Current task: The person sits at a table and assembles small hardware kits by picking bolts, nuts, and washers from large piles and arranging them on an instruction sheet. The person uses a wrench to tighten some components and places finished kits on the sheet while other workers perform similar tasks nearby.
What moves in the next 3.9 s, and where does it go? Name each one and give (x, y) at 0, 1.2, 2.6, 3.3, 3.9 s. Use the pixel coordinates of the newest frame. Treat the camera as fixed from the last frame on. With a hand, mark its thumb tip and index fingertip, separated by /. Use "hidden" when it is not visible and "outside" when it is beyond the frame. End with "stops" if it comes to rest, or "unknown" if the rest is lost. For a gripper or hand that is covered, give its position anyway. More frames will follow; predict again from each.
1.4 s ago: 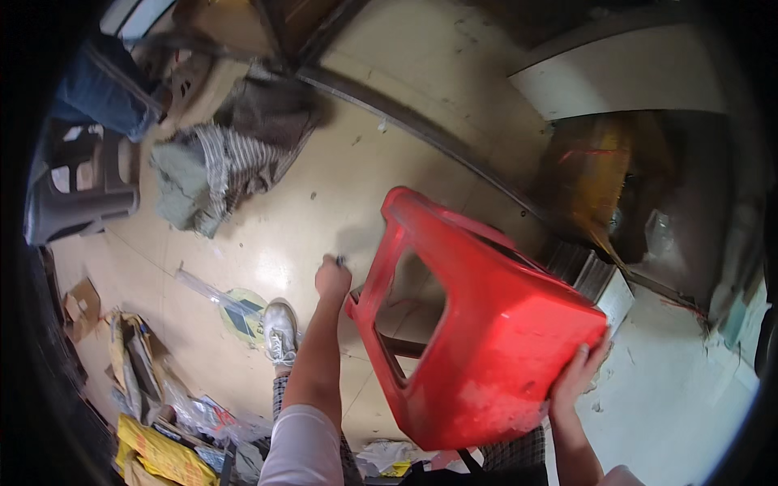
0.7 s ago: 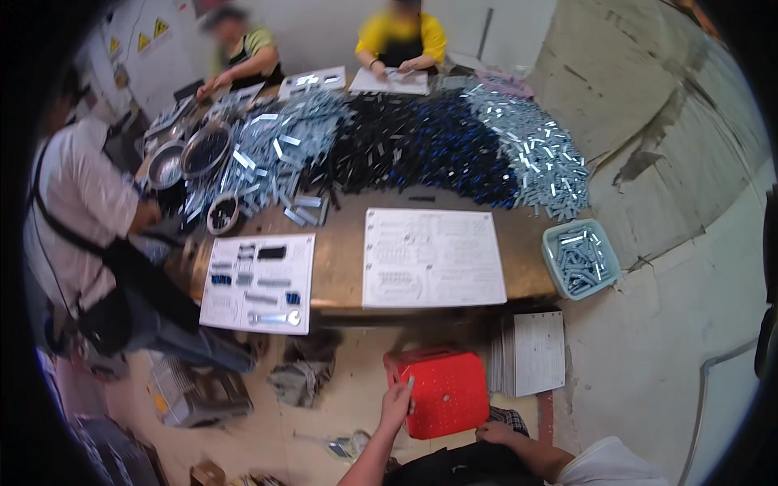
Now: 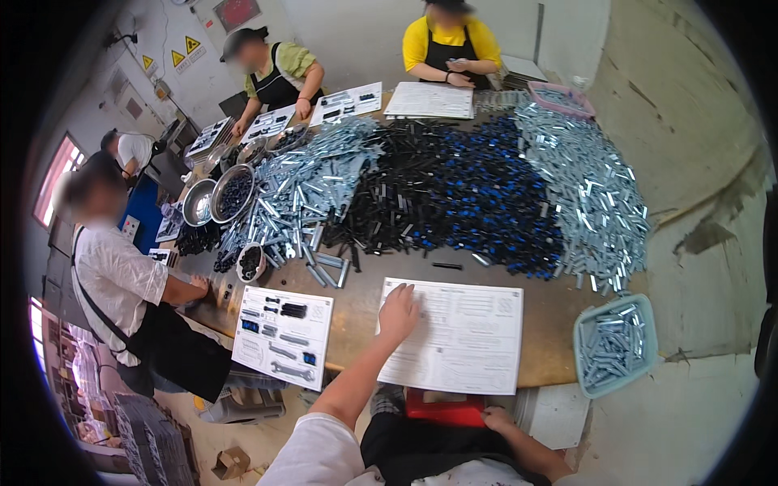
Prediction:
left hand: (416, 305)/(411, 287) (391, 332)/(386, 311) (382, 298)/(380, 284) (367, 258)/(360, 245) (355, 233)/(342, 227)
right hand: (480, 412)/(484, 410) (439, 377)/(447, 362) (528, 343)/(537, 328) (490, 298)/(498, 279) (445, 267)/(447, 252)

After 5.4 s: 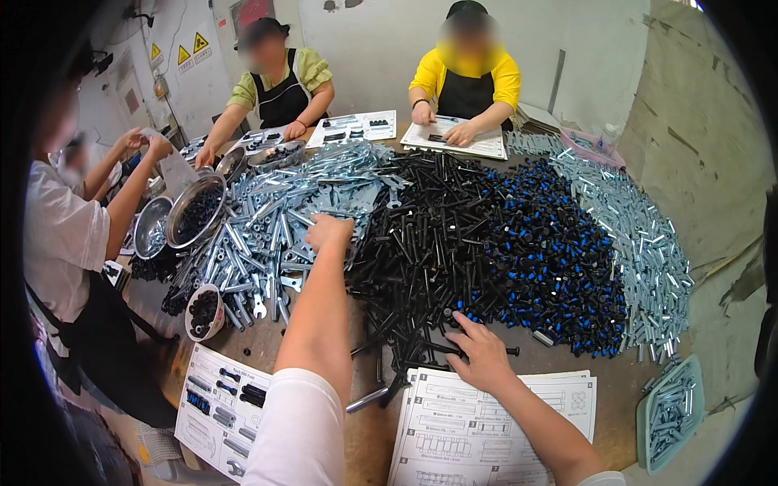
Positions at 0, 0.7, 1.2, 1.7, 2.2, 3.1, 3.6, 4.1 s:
bunch of long black bolts: hidden hidden hidden hidden hidden (511, 350) (585, 375) (612, 425)
handful of silver wrenches: (338, 207) (341, 221) (346, 225) (321, 269) (330, 350) stops
left hand: (351, 222)/(314, 222) (338, 218)/(307, 217) (344, 219)/(311, 214) (324, 278)/(314, 264) (357, 362)/(350, 350) (412, 367)/(389, 364) (366, 398)/(367, 403) (386, 440)/(388, 439)
right hand: (450, 357)/(452, 338) (447, 359)/(450, 338) (450, 355)/(453, 338) (450, 350)/(453, 335) (463, 352)/(468, 343) (518, 347)/(526, 334) (589, 368)/(594, 359) (610, 414)/(600, 415)

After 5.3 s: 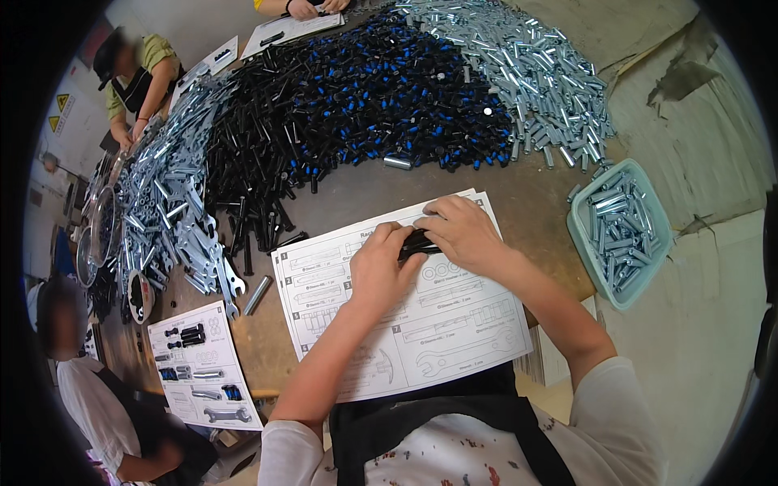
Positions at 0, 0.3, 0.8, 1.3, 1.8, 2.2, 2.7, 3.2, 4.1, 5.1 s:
short black bolt: hidden hidden hidden hidden hidden hidden hidden hidden (367, 227) (362, 244)
left hand: (423, 259)/(408, 229) (424, 256)/(410, 230) (421, 255)/(408, 231) (417, 250)/(407, 229) (278, 232)/(267, 226) (315, 189)/(309, 167) (368, 106)/(363, 76) (362, 165)/(363, 148) (369, 233)/(353, 230) (363, 251)/(361, 246)
right hand: (433, 231)/(426, 216) (444, 269)/(448, 223) (441, 248)/(432, 208) (443, 244)/(434, 211) (345, 232)/(337, 219) (374, 121)/(373, 87) (376, 105)/(377, 74) (375, 161)/(369, 134) (386, 177)/(390, 174) (377, 246)/(378, 240)

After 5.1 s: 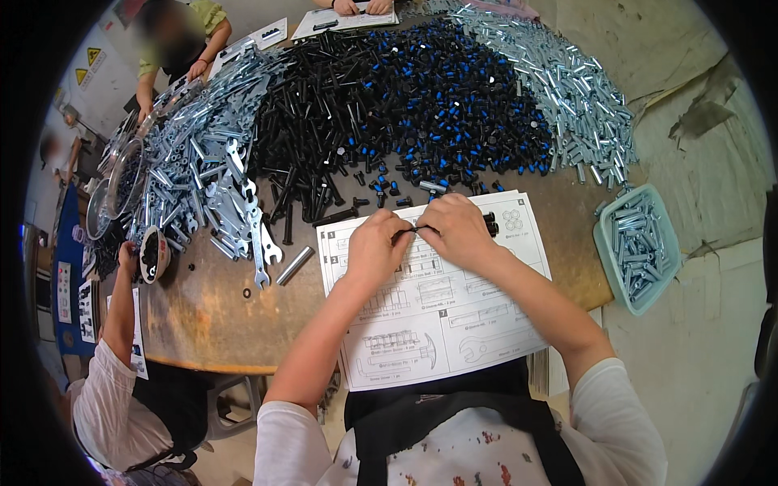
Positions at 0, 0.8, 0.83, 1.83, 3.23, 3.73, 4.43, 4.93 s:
short blue-tipped bolt: hidden (451, 236) (445, 241) (425, 244) hidden hidden (426, 247) (426, 247)
short blue-tipped bolt: hidden hidden hidden hidden (397, 271) (394, 297) stops
short blue-tipped bolt: hidden hidden hidden hidden hidden hidden (363, 239) (381, 301)
short blue-tipped bolt: hidden hidden hidden hidden hidden hidden (377, 187) (376, 291)
left hand: (409, 235)/(407, 230) (405, 237)/(400, 231) (408, 246)/(402, 239) (412, 255)/(409, 245) (403, 312)/(404, 299) (393, 308)/(396, 293) (364, 244)/(357, 238) (385, 311)/(374, 301)
right hand: (423, 233)/(425, 226) (461, 214)/(463, 215) (452, 223)/(456, 225) (432, 251)/(437, 243) (408, 269)/(402, 259) (401, 259)/(394, 255) (388, 195)/(386, 186) (381, 280)/(380, 276)

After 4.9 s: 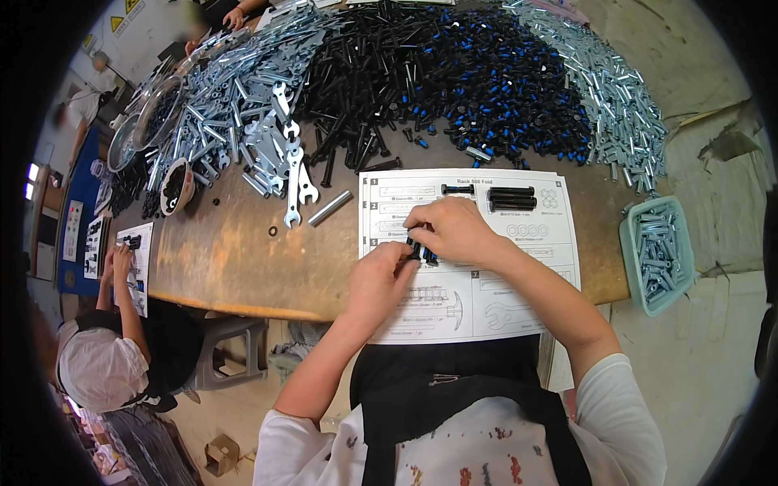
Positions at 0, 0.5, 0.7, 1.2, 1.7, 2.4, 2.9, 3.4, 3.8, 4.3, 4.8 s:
short blue-tipped bolt: hidden hidden hidden (394, 234) (403, 246) (405, 250) stops
short blue-tipped bolt: hidden hidden (427, 125) (418, 167) (399, 243) (399, 243) (400, 247) stops
short blue-tipped bolt: hidden hidden hidden hidden (423, 143) (392, 187) (388, 250) (395, 253) stops
short blue-tipped bolt: hidden hidden hidden hidden hidden (482, 146) (391, 243) (389, 254) stops
left hand: (415, 265)/(406, 254) (403, 189)/(405, 176) (401, 138)/(411, 129) (395, 238)/(385, 234) (409, 258)/(388, 255) (392, 195)/(390, 186) (396, 266)/(378, 232) (406, 269)/(402, 240) (405, 269)/(404, 241) (405, 267)/(402, 239) (325, 255)/(313, 232)
right hand: (418, 233)/(416, 229) (440, 148)/(438, 145) (432, 128)/(434, 129) (420, 173)/(420, 167) (422, 212)/(423, 210) (482, 152)/(483, 146) (392, 234)/(399, 228) (426, 264)/(425, 242) (426, 266)/(420, 243) (425, 265)/(419, 236) (639, 240)/(641, 239)

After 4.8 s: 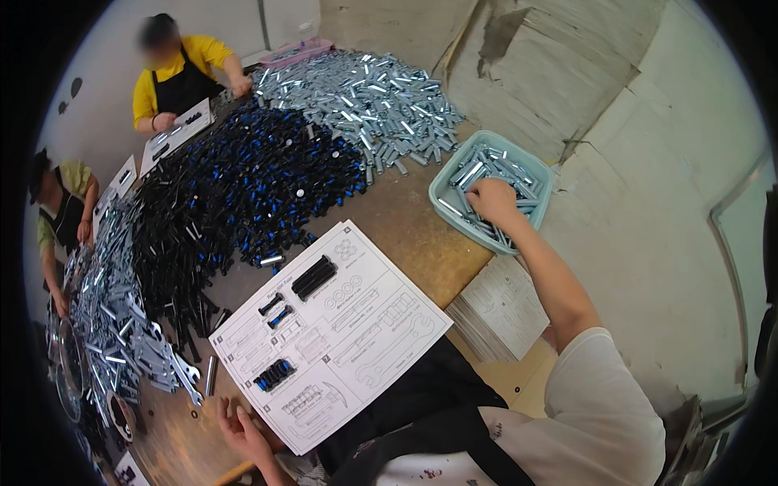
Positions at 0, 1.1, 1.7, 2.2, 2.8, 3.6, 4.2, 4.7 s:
long silver sleeve: (469, 191) (250, 361) (258, 352) stops
short blue-tipped bolt: hidden hidden (307, 225) (330, 216) (393, 305) stops
short blue-tipped bolt: hidden hidden (283, 266) (275, 266) (389, 312) (394, 307) stops
short blue-tipped bolt: hidden hidden hidden hidden hidden (297, 241) (304, 241) (388, 321)
short blue-tipped bolt: hidden hidden hidden hidden hidden (305, 232) (370, 226) (387, 312)
left hand: (238, 407)/(219, 395) (267, 398)/(254, 388) (241, 322)/(240, 322) (282, 268)/(273, 272) (407, 322)/(406, 312) (293, 247)/(292, 247) (306, 256)/(303, 248) (399, 329)/(381, 317)
right hand: (471, 198)/(474, 194) (273, 354)/(271, 348) (316, 234)/(324, 227) (336, 226)/(335, 217) (407, 304)/(398, 304) (309, 233)/(310, 229) (372, 225)/(364, 216) (388, 306)/(384, 299)

